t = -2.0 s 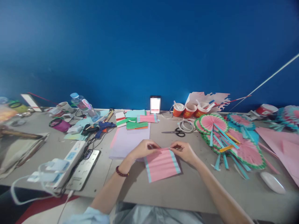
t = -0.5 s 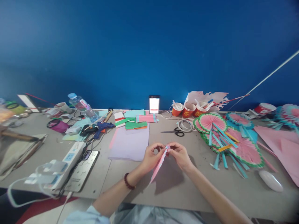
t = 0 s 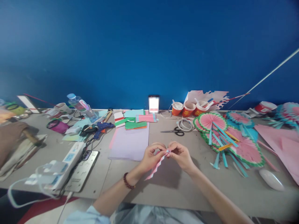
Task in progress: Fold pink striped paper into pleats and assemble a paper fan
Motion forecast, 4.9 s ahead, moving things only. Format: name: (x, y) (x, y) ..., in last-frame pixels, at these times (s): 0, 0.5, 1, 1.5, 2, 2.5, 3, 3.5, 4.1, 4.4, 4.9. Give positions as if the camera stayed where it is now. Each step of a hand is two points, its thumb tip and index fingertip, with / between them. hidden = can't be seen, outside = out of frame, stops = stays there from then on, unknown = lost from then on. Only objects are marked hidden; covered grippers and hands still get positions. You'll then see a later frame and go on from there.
pink pleated paper with blue edges: (158, 164) (157, 163) (158, 165) (158, 164) (162, 168) (159, 165) (175, 156) (171, 147) (166, 134) (164, 138) (162, 137)
left hand: (167, 151)/(166, 154) (168, 153)/(167, 156) (168, 153)/(168, 156) (167, 154)/(167, 156) (166, 153)/(166, 154) (168, 154)/(169, 152) (165, 153)/(166, 151) (163, 151)/(164, 153) (160, 149)/(160, 145) (158, 147)/(156, 150) (153, 143)/(148, 137)
right hand: (166, 155)/(170, 153) (167, 157)/(171, 155) (167, 157)/(173, 159) (167, 156)/(172, 158) (166, 156)/(167, 152) (170, 150)/(172, 152) (180, 140)/(181, 140) (182, 137)/(182, 137) (178, 138)/(181, 139) (177, 139)/(179, 138) (175, 140)/(176, 137)

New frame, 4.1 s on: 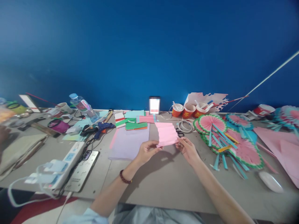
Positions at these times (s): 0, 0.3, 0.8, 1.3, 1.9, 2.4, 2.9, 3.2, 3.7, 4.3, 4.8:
pink pleated paper with blue edges: (167, 134) (165, 138) (163, 137) (163, 138) (163, 138) (163, 138) (162, 136) (163, 140) (163, 151) (165, 155) (165, 155)
left hand: (161, 150)/(161, 145) (159, 148)/(157, 150) (154, 143)/(149, 137) (156, 143)/(155, 138) (154, 142)/(155, 139) (154, 141)/(155, 140) (155, 141)/(154, 141) (154, 140)/(154, 141) (154, 140)/(154, 141) (155, 144)/(155, 146) (152, 145)/(155, 145)
right hand: (178, 138)/(181, 140) (178, 139)/(180, 139) (176, 141)/(176, 138) (176, 141)/(177, 141) (176, 142)/(175, 141) (175, 142)/(175, 141) (176, 141)/(175, 141) (175, 141)/(175, 142) (176, 141)/(175, 141) (175, 143)/(174, 145) (174, 145)/(173, 147)

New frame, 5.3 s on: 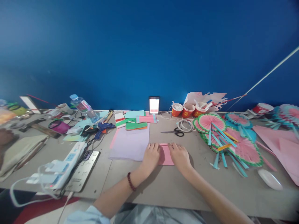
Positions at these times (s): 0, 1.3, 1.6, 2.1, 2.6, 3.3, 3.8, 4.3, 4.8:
left hand: (158, 152)/(160, 149) (165, 158)/(166, 147) (165, 157)/(166, 147) (164, 157)/(166, 146) (165, 158)/(166, 146) (163, 156)/(166, 149) (153, 143)/(156, 145) stops
right hand: (173, 150)/(169, 146) (168, 154)/(165, 145) (168, 154)/(165, 145) (169, 155)/(165, 146) (170, 155)/(164, 146) (170, 155)/(165, 146) (171, 155)/(166, 148) (171, 155)/(167, 149) (169, 152)/(166, 146)

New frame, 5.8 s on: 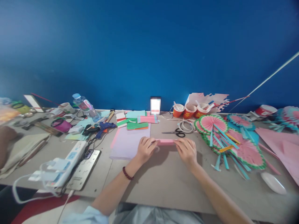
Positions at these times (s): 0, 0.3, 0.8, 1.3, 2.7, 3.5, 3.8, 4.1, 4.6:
pink pleated paper with blue edges: (165, 142) (164, 138) (163, 139) (163, 140) (163, 140) (167, 147) (167, 148) (168, 160) (167, 164)
left hand: (153, 143)/(159, 141) (154, 143)/(157, 143) (158, 147)/(160, 147) (159, 145)/(160, 147) (161, 147)/(163, 145) (162, 147)/(165, 146) (163, 147)/(166, 148) (167, 150)/(170, 145) (166, 147)/(167, 143)
right hand: (177, 144)/(174, 142) (174, 144)/(171, 144) (173, 146)/(170, 147) (173, 145)/(171, 147) (173, 143)/(172, 145) (173, 147)/(171, 142) (174, 144)/(172, 139) (174, 144)/(173, 141) (172, 145)/(172, 145)

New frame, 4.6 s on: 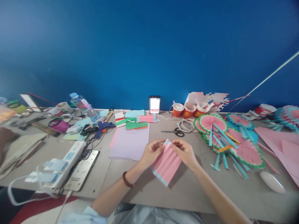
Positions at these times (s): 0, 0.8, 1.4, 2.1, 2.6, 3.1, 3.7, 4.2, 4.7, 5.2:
left hand: (165, 147)/(166, 143) (165, 147)/(164, 146) (166, 148)/(166, 148) (167, 150)/(166, 149) (167, 150)/(165, 149) (167, 152)/(166, 150) stops
right hand: (171, 145)/(171, 145) (168, 149)/(168, 148) (170, 147)/(169, 148) (169, 146)/(170, 146) (168, 149)/(167, 147) (169, 150)/(168, 150) (169, 151)/(168, 151) (169, 151)/(169, 151) (169, 147)/(169, 148) (169, 148)/(169, 149)

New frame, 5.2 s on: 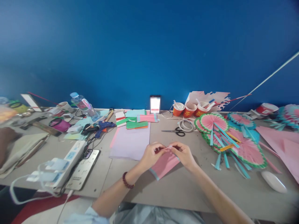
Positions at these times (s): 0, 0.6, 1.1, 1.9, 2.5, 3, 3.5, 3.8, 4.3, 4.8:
pink pleated paper with blue edges: (165, 163) (166, 159) (163, 163) (162, 162) (164, 157) (163, 156) (162, 158) (164, 160) (165, 156) (164, 158)
left hand: (168, 149)/(167, 152) (165, 148)/(166, 151) (163, 148)/(164, 155) (163, 152)/(165, 155) (162, 149)/(163, 149) (160, 147)/(162, 149) (161, 150)/(164, 152) (163, 150)/(165, 151) (159, 147)/(160, 144) (159, 145)/(160, 146)
right hand: (169, 147)/(169, 148) (172, 144)/(172, 146) (170, 146)/(170, 146) (167, 151)/(167, 152) (171, 148)/(171, 150) (170, 148)/(171, 149) (168, 152)/(167, 151) (167, 152)/(168, 154) stops

